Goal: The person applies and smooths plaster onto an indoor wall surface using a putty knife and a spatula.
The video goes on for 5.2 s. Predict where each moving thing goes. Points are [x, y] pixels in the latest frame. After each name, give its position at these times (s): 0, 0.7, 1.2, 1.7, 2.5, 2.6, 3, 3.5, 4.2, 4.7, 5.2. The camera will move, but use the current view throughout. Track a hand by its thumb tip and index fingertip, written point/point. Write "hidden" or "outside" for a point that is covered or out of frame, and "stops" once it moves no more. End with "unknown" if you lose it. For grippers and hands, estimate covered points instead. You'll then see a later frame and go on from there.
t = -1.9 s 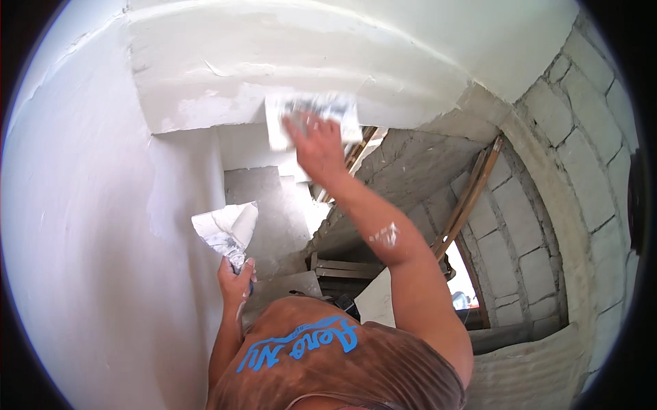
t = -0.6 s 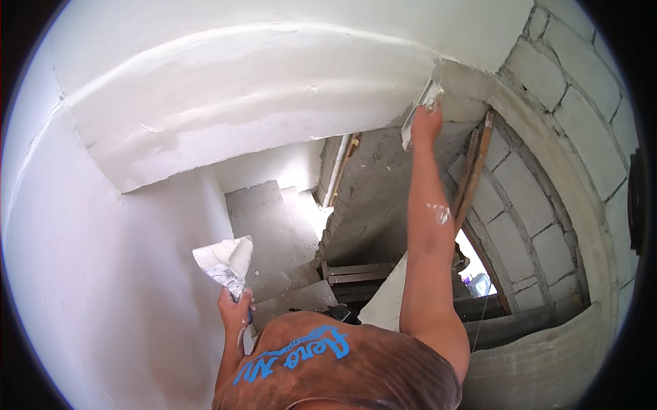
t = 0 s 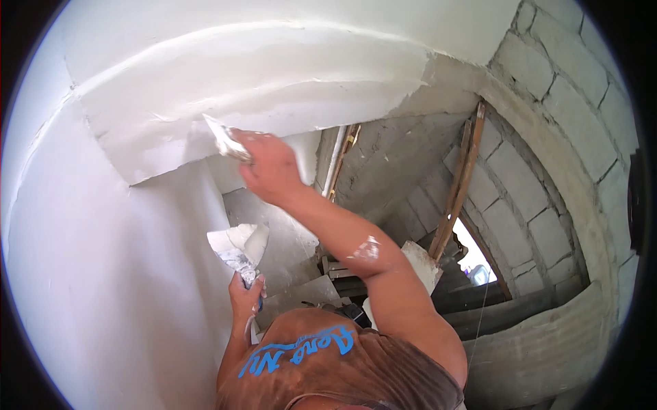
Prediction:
rectangular plastering trowel: [228, 139] [322, 119] [282, 141] [249, 155] [194, 107] [212, 152] [202, 98] [273, 84] [347, 222] [342, 235] [338, 235]
blue-handled putty knife: [243, 258] [230, 264] [227, 265] [226, 266] [225, 265] [224, 266] [226, 265] [228, 261] [252, 260] [289, 254] [292, 251]
left hand: [260, 277]/[254, 269] [250, 279]/[244, 272] [247, 278]/[241, 273] [245, 277]/[240, 274] [246, 278]/[240, 273] [246, 278]/[240, 274] [247, 277]/[242, 272] [249, 277]/[242, 270] [261, 273]/[259, 273] [295, 266]/[297, 266] [290, 271]/[289, 270]
right hand: [244, 161]/[235, 133] [321, 137]/[301, 118] [284, 156]/[259, 142] [250, 171]/[224, 159] [187, 127]/[167, 111] [207, 173]/[189, 160] [195, 120]/[174, 100] [271, 105]/[245, 84] [356, 223]/[359, 213] [338, 242]/[336, 230] [346, 223]/[339, 222]

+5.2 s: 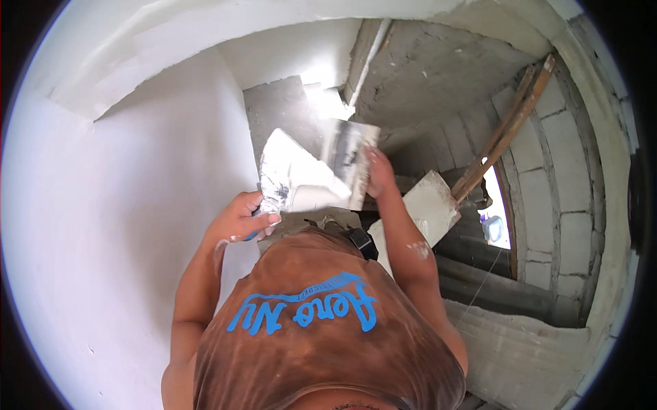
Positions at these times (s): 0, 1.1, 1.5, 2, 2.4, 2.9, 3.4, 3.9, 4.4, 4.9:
rectangular plastering trowel: [351, 161] [304, 180] [347, 148] [432, 71] outside [437, 32] outside outside [326, 71] [324, 126]
blue-handled putty knife: [282, 187] [271, 179] [244, 182] [244, 193] [246, 188] [244, 186] [244, 186] [240, 188] [233, 194] [244, 181]
left hand: [277, 215]/[278, 210] [276, 189]/[281, 189] [255, 198]/[259, 198] [253, 205]/[255, 205] [254, 202]/[256, 202] [252, 201]/[253, 199] [255, 200]/[257, 198] [250, 203]/[252, 201] [242, 204]/[247, 204] [250, 195]/[258, 197]
right hand: [363, 148]/[356, 144] [314, 194]/[314, 177] [358, 153]/[357, 144] [429, 79]/[440, 70] [504, 1]/outside [442, 52]/[432, 21] outside outside [341, 88]/[316, 65] [325, 147]/[317, 118]

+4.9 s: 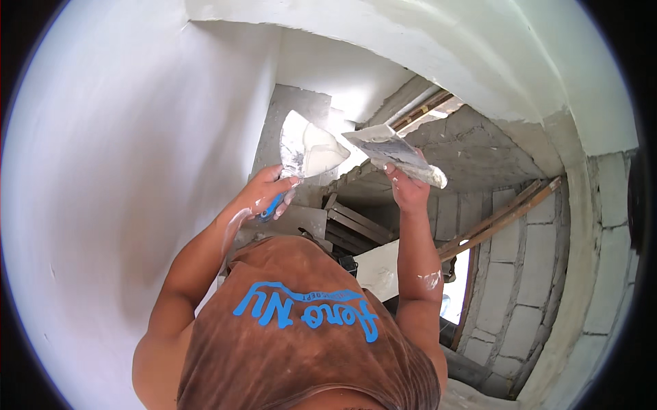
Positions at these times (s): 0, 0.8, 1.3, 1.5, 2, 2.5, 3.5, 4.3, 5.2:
rectangular plastering trowel: [395, 155] [378, 137] [438, 28] [397, 86] [476, 9] outside [362, 3] [313, 73] [428, 101]
blue-handled putty knife: [298, 162] [298, 155] [283, 157] [276, 155] [265, 159] [268, 156] [260, 161] [259, 161] [289, 131]
left hand: [298, 177]/[299, 182] [298, 188]/[300, 187] [284, 187]/[287, 185] [275, 184]/[278, 184] [264, 185]/[268, 184] [269, 184]/[271, 182] [263, 183]/[267, 182] [261, 182]/[264, 182] [286, 153]/[291, 157]
right hand: [388, 171]/[392, 146] [393, 162]/[386, 134] [434, 43]/[427, 12] [393, 100]/[384, 72] [473, 21]/outside [439, 13]/outside [351, 13]/outside [301, 81]/[297, 67] [418, 119]/[436, 97]

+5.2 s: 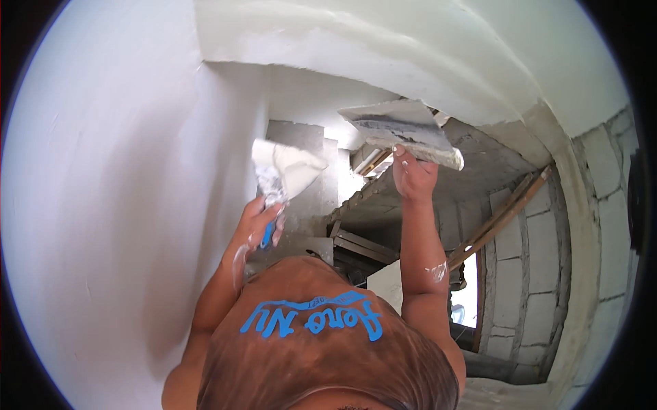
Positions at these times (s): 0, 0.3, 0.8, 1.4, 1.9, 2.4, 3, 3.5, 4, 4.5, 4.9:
rectangular plastering trowel: [402, 132] [385, 165] [360, 173] [470, 58] [469, 65] [463, 45] [534, 105] [393, 105] [501, 92] [512, 95] [438, 163]
blue-handled putty knife: [277, 181] [288, 178] [301, 176] [280, 184] [272, 185] [270, 189] [267, 191] [275, 187] [268, 191] [272, 193] [275, 194]
left hand: [278, 203]/[283, 205] [291, 198]/[294, 200] [303, 200]/[305, 201] [278, 209]/[282, 207] [270, 209]/[275, 208] [268, 213]/[273, 211] [267, 213]/[268, 212] [270, 209]/[274, 209] [266, 212]/[269, 212] unknown
right hand: [396, 152]/[409, 127] [384, 173]/[386, 157] [364, 184]/[360, 169] [479, 82]/[476, 52] [471, 95]/[475, 62] [466, 76]/[473, 54] [523, 115]/[532, 103] [394, 122]/[388, 94] [499, 112]/[508, 89] [504, 117]/[513, 92] [439, 179]/[438, 154]

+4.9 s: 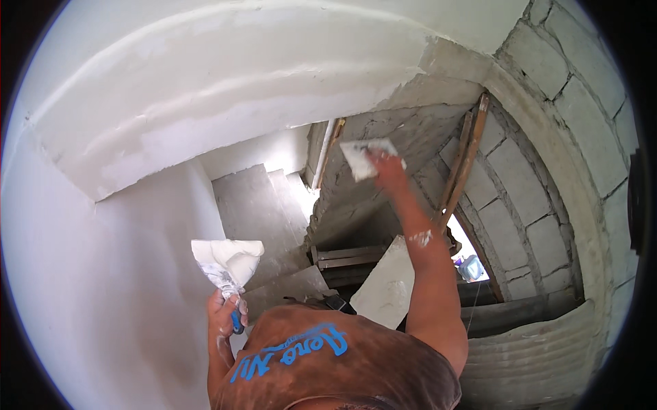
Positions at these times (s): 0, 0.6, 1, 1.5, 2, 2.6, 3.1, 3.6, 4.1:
rectangular plastering trowel: [371, 159] [310, 64] [315, 90] [325, 80] [313, 132] [286, 99] [256, 115] [222, 131] [191, 141]
right hand: [379, 174]/[366, 151] [324, 79]/[300, 51] [323, 104]/[302, 81] [336, 97]/[312, 70] [325, 148]/[299, 130] [303, 113]/[273, 94] [272, 132]/[243, 112] [238, 141]/[208, 128] [202, 151]/[174, 140]

